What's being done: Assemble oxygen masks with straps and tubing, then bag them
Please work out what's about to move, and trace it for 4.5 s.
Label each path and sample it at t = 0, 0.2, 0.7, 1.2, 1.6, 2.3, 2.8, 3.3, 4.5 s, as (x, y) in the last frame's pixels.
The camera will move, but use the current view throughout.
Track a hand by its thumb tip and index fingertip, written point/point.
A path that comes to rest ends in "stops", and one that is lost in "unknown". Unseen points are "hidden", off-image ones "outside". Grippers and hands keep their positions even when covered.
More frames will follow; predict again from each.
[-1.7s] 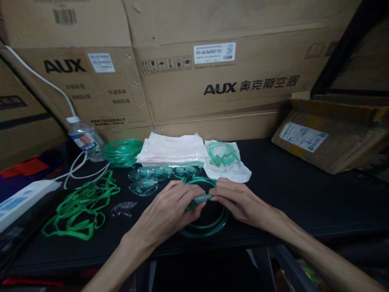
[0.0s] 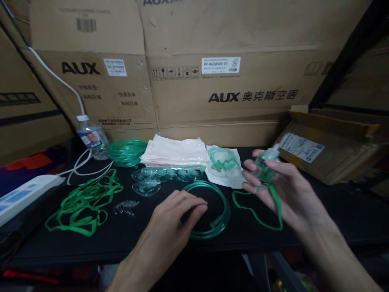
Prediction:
coiled green oxygen tubing: (204, 210) (201, 209) (201, 210) (200, 214) (199, 216) (204, 222) stops
clear green oxygen mask: (266, 166) (296, 180) (236, 192) (226, 194) (225, 198) (222, 195) (229, 200) (236, 263) (198, 247)
green elastic strap: (260, 208) (284, 219) hidden hidden hidden hidden hidden (239, 214) (235, 222)
left hand: (204, 209)/(209, 207) (217, 227)/(218, 215) (198, 230)/(209, 222) (186, 247)/(199, 243) (182, 232)/(193, 233) (185, 196)/(191, 188) (187, 195)/(197, 191) (188, 196)/(190, 192) (180, 198)/(185, 187)
right hand: (260, 160)/(255, 156) (284, 171)/(284, 178) (227, 194)/(226, 194) (225, 199)/(217, 194) (221, 205)/(214, 199) (220, 202)/(215, 198) (221, 202)/(218, 198) (237, 267)/(213, 238) (203, 244)/(194, 241)

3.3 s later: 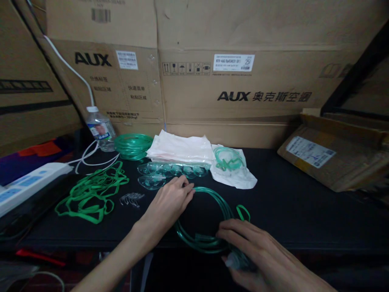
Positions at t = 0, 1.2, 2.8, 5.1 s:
coiled green oxygen tubing: (205, 220) (207, 218) (205, 230) (133, 141)
clear green oxygen mask: (238, 260) (201, 242) (242, 269) (269, 242)
green elastic strap: (243, 213) (239, 221) (248, 221) hidden
left hand: (192, 192)/(194, 188) (185, 194)/(190, 183) (185, 257)/(204, 244) (129, 141)/(126, 143)
right hand: (238, 264)/(216, 235) (206, 240)/(198, 236) (238, 254)/(213, 238) (245, 235)/(237, 215)

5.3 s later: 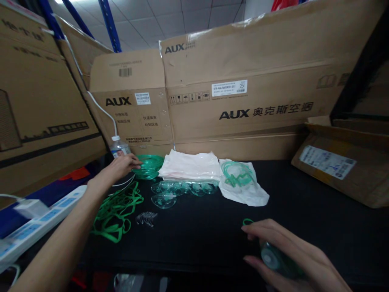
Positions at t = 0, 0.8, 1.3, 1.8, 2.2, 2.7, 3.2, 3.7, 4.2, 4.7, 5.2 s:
clear green oxygen mask: (278, 260) (230, 201) (214, 198) (219, 207) (224, 209) (223, 205) (222, 207) (217, 212) (217, 210) (230, 207) (229, 218)
green elastic strap: (248, 222) (235, 227) (219, 230) (224, 242) (220, 240) (217, 235) (221, 240) (223, 254) (225, 254) (228, 243) (223, 256)
left hand: (142, 160)/(140, 165) (228, 219)/(223, 206) (208, 200)/(205, 189) (210, 204)/(209, 196) (216, 212)/(216, 201) (220, 218)/(225, 216) (220, 217)/(218, 220) (215, 214)/(214, 230) (220, 225)/(217, 241) (219, 227)/(219, 237) (224, 232)/(226, 241)
right hand: (253, 257)/(244, 233) (235, 181)/(229, 186) (223, 207)/(222, 198) (221, 218)/(220, 196) (220, 212)/(217, 205) (225, 205)/(220, 210) (222, 220)/(217, 193) (222, 221)/(214, 199) (224, 215)/(217, 202) (234, 207)/(228, 202) (221, 226)/(225, 213)

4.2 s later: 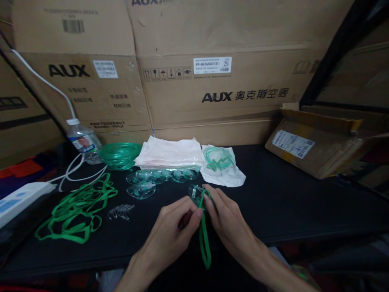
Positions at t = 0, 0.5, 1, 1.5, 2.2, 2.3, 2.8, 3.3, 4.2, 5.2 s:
clear green oxygen mask: (198, 195) (211, 190) (208, 201) (209, 206) (219, 195) (218, 195) (215, 194) (210, 196) (204, 203) (207, 210)
green elastic strap: (204, 235) (207, 225) (202, 238) (194, 246) (116, 238) (67, 210) (86, 208) hidden hidden hidden
small metal nose clip: (194, 192) hidden hidden hidden hidden hidden hidden hidden (194, 202) (195, 208)
left hand: (200, 209)/(196, 225) (199, 212)/(199, 220) (204, 215)/(206, 222) (202, 218)/(204, 232) (105, 203)/(103, 227) (49, 180)/(57, 200) (94, 197)/(90, 190) (101, 198)/(105, 182) (192, 205)/(198, 201) (195, 212)/(194, 207)
right hand: (205, 198)/(198, 187) (214, 190)/(208, 186) (201, 210)/(206, 197) (201, 222)/(208, 198) (210, 203)/(221, 185) (209, 205)/(220, 186) (207, 206)/(215, 187) (207, 211)/(206, 184) (205, 210)/(203, 187) (203, 215)/(198, 202)

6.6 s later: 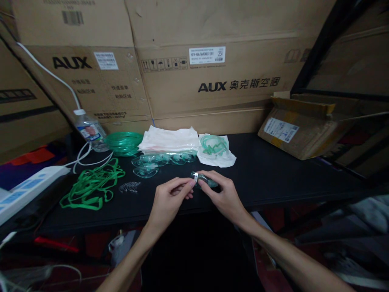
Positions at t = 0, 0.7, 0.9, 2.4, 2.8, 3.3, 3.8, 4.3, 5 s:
clear green oxygen mask: (204, 180) (204, 182) (203, 184) (200, 187) (199, 190) (196, 192) (195, 193) (190, 190) (182, 183)
small metal nose clip: (196, 177) (195, 178) (195, 178) (185, 185) (184, 188) (162, 185) (139, 187) hidden hidden
left hand: (195, 184)/(196, 184) (197, 184)/(198, 185) (196, 182)/(197, 183) (187, 191)/(189, 179) (187, 195)/(189, 184) (167, 191)/(166, 181) (144, 193)/(144, 184) (156, 188)/(157, 179) (177, 181)/(179, 179)
right hand: (199, 182)/(194, 175) (200, 182)/(192, 178) (200, 182)/(192, 177) (195, 193)/(191, 181) (194, 193)/(191, 183) (193, 194)/(191, 185) (191, 195)/(190, 187) (192, 198)/(186, 182) (187, 185)/(185, 177)

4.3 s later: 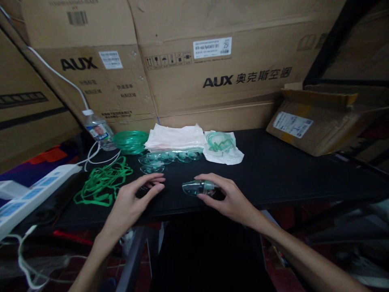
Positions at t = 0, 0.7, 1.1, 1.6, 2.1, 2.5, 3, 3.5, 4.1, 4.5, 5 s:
clear green oxygen mask: (198, 188) (190, 181) (171, 168) (160, 166) (158, 169) (155, 168) stops
white bag with packed mask and tubing: (222, 147) (222, 147) (222, 147) (222, 147) (222, 147) (222, 147) (222, 147) (222, 147) (226, 155) (230, 163) (227, 162)
left hand: (163, 186)/(164, 177) (184, 178)/(186, 177) (151, 167)/(152, 159) (155, 171)/(155, 161) (152, 172)/(154, 162) (149, 170)/(153, 159) (148, 170)/(152, 159) (184, 178)/(188, 176) (236, 178)/(242, 158) (244, 173)/(239, 155) (241, 173)/(239, 166)
right hand: (200, 196)/(194, 180) (195, 182)/(192, 175) (178, 162)/(179, 161) (164, 160)/(166, 161) (158, 166)/(161, 166) (158, 167)/(158, 162) (169, 172)/(162, 161) (238, 155)/(231, 150) (249, 168)/(244, 166) (258, 151)/(258, 164) (239, 152)/(239, 154)

